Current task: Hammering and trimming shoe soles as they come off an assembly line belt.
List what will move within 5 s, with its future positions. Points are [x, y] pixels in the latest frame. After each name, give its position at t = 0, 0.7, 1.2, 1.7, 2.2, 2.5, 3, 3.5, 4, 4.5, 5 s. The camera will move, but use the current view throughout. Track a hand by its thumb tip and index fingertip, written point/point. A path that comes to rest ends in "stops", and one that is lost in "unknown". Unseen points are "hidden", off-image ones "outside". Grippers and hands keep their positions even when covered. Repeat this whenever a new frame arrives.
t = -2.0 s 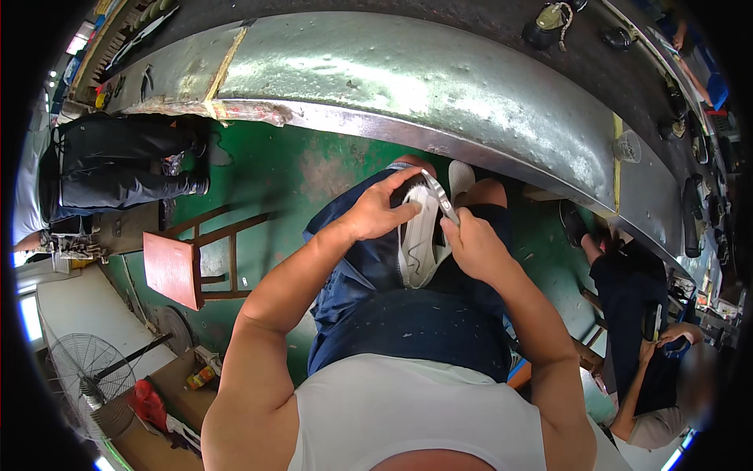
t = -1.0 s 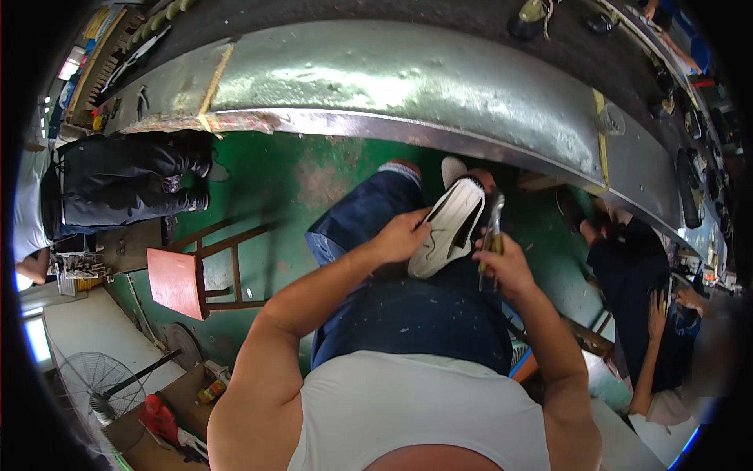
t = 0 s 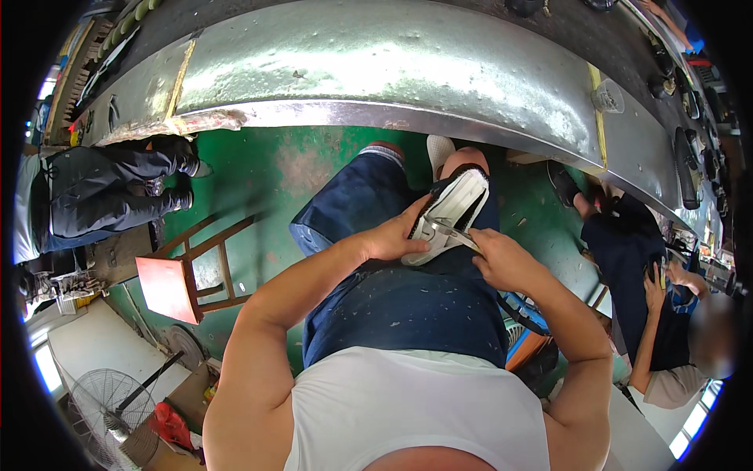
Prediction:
metal lasting pliers: [459, 237] [460, 229] [488, 207] [465, 210] [505, 234] [509, 220] [463, 220] [468, 215] [454, 207] [453, 215] [456, 217]
black and olive loafer with white underside: [448, 214] [445, 213] [449, 212] [449, 214] [449, 191] [439, 216] [440, 212] [446, 213] [431, 211] stops
left hand: [430, 246]/[430, 193] [419, 196]/[425, 191] [438, 219]/[450, 191] [426, 223]/[416, 199] [422, 214]/[426, 152] [459, 186]/[444, 163] [430, 196]/[427, 194] [440, 200]/[434, 199] [421, 183]/[425, 184] [436, 184]/[431, 177] [436, 183]/[424, 183]
right hand: [471, 256]/[471, 241] [474, 248]/[474, 225] [486, 230]/[492, 226] [468, 230]/[478, 228] [491, 252]/[489, 245] [498, 247]/[497, 237] [470, 245]/[460, 247] [479, 249]/[477, 248] [462, 230]/[473, 231] [448, 238]/[449, 244] [449, 232]/[452, 246]

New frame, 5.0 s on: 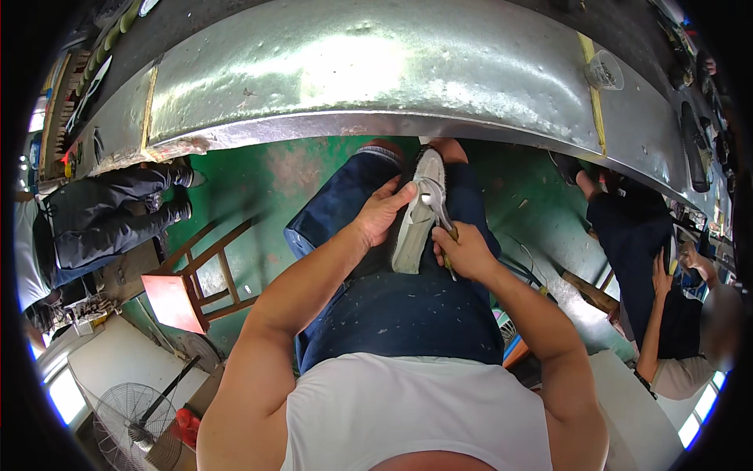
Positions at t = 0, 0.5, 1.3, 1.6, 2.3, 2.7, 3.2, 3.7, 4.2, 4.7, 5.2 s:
metal lasting pliers: [441, 214] [446, 211] [452, 177] [457, 181] [434, 235] [443, 236] [449, 259] [442, 234] [459, 173] [490, 223] [473, 244]
black and olive loafer with white underside: [419, 212] [421, 212] [422, 219] [423, 216] [423, 215] [421, 213] [430, 212] [432, 211] [429, 210] [422, 209] [409, 235]
left hand: [414, 182]/[408, 178] [419, 182]/[415, 178] [438, 192]/[419, 181] [438, 195]/[416, 182] [437, 198]/[427, 185] [422, 221]/[421, 182] [432, 221]/[415, 177] [420, 252]/[399, 187] [420, 252]/[401, 185] [439, 196]/[423, 169] [431, 227]/[432, 199]
right hand: [434, 231]/[438, 245] [439, 228]/[445, 242] [454, 194]/[465, 206] [457, 197]/[468, 205] [455, 252]/[464, 244] [449, 243]/[459, 232] [456, 274]/[471, 267] [445, 246]/[458, 250] [455, 198]/[465, 208] [489, 222]/[479, 239] [475, 275]/[481, 272]

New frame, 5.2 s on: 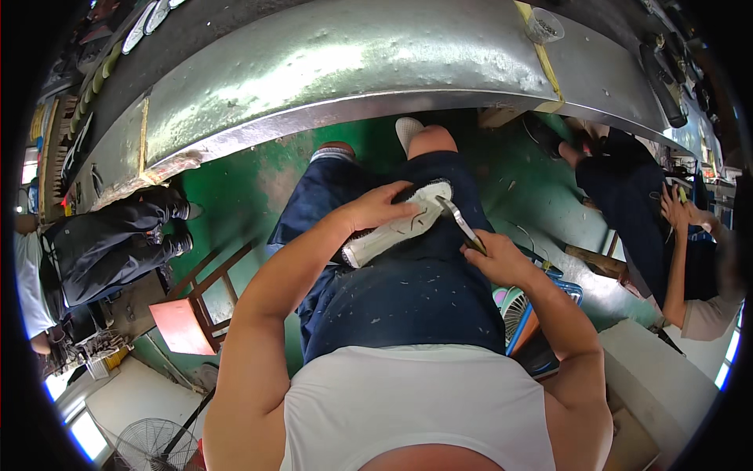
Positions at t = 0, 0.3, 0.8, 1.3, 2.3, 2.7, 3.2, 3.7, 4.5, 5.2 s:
metal lasting pliers: [460, 221] [456, 223] [454, 218] [458, 233] [445, 217] [448, 210] [483, 190] [607, 74] [595, 83] [597, 76]
black and olive loafer with white underside: [398, 224] [399, 227] [401, 227] [404, 232] [404, 233] [400, 238] [398, 225] outside outside outside
left hand: [416, 212]/[415, 188] [415, 196]/[417, 189] [418, 196]/[418, 190] [424, 206]/[421, 194] [429, 220]/[425, 196] [429, 224]/[423, 194] [423, 220]/[415, 189] outside outside outside
right hand: [467, 251]/[473, 248] [464, 248]/[468, 244] [468, 235]/[471, 224] [463, 251]/[467, 247] [449, 227]/[461, 228] [452, 222]/[465, 225] [485, 206]/[493, 223] [606, 82]/[617, 87] [595, 90]/[609, 88] [595, 88]/[608, 88]

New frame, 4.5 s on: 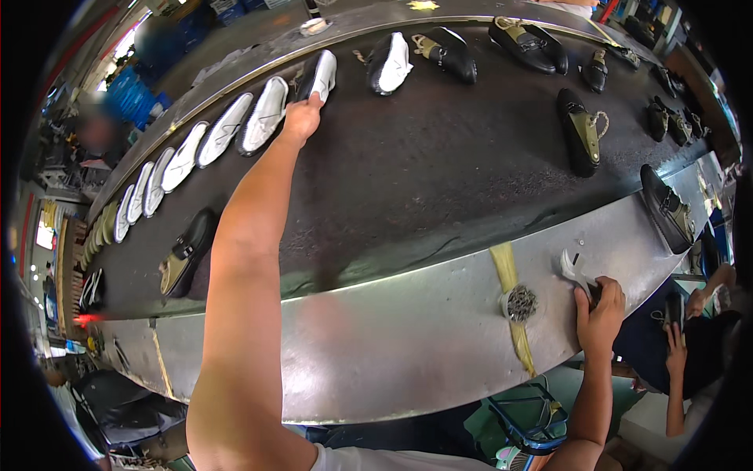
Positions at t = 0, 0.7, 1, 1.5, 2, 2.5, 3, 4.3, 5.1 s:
metal lasting pliers: [582, 280] [586, 271] [576, 251] [556, 333] [395, 448] [362, 450] [375, 420] [412, 429] [420, 446]
black and olive loafer with white underside: [389, 64] [322, 243] [260, 383] [265, 377] [336, 466] [340, 462] [347, 456] [382, 431] [381, 439]
black and olive loafer with white underside: [318, 78] [278, 221] [199, 369] [210, 380] stops
left hand: [323, 92]/[323, 102] [287, 247]/[267, 253] [261, 391]/[226, 360] [289, 337]/[267, 288] [343, 442]/[324, 413] [335, 432]/[329, 408] [339, 423]/[334, 402] [379, 392]/[382, 374] [378, 451]/[380, 412]
right hand: [582, 292]/[600, 281] [581, 291]/[598, 279] [579, 269]/[596, 255] [556, 356]/[576, 340] [402, 469]/[400, 457] [375, 470]/[373, 466] [384, 435]/[389, 426] [407, 437]/[400, 435] [429, 458]/[425, 439]

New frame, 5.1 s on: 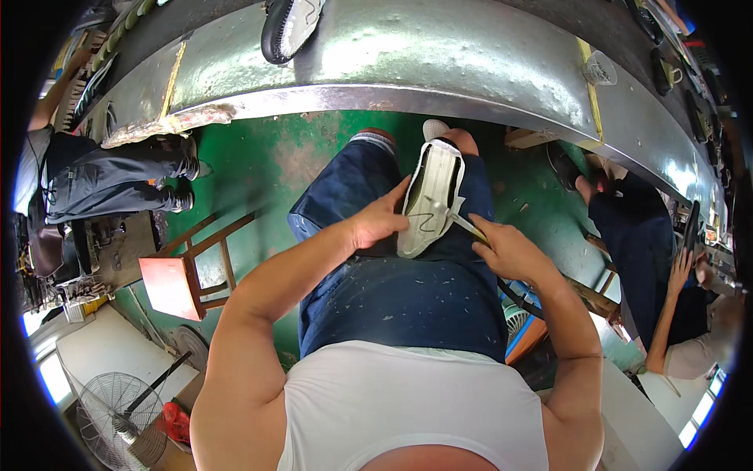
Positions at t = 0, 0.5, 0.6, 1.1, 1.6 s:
metal lasting pliers: [467, 226] [453, 221] [452, 219] [453, 225] [477, 204]
black and olive loafer with white underside: [429, 199] [439, 198] [441, 199] [439, 191] [449, 187]
left hand: [412, 226]/[421, 182] [412, 233]/[409, 186] [415, 227]/[413, 187] [407, 185]/[412, 180] [434, 208]/[443, 177]
right hand: [476, 245]/[473, 219] [491, 244]/[476, 216] [486, 239]/[479, 219] [469, 245]/[468, 219] [489, 234]/[494, 230]

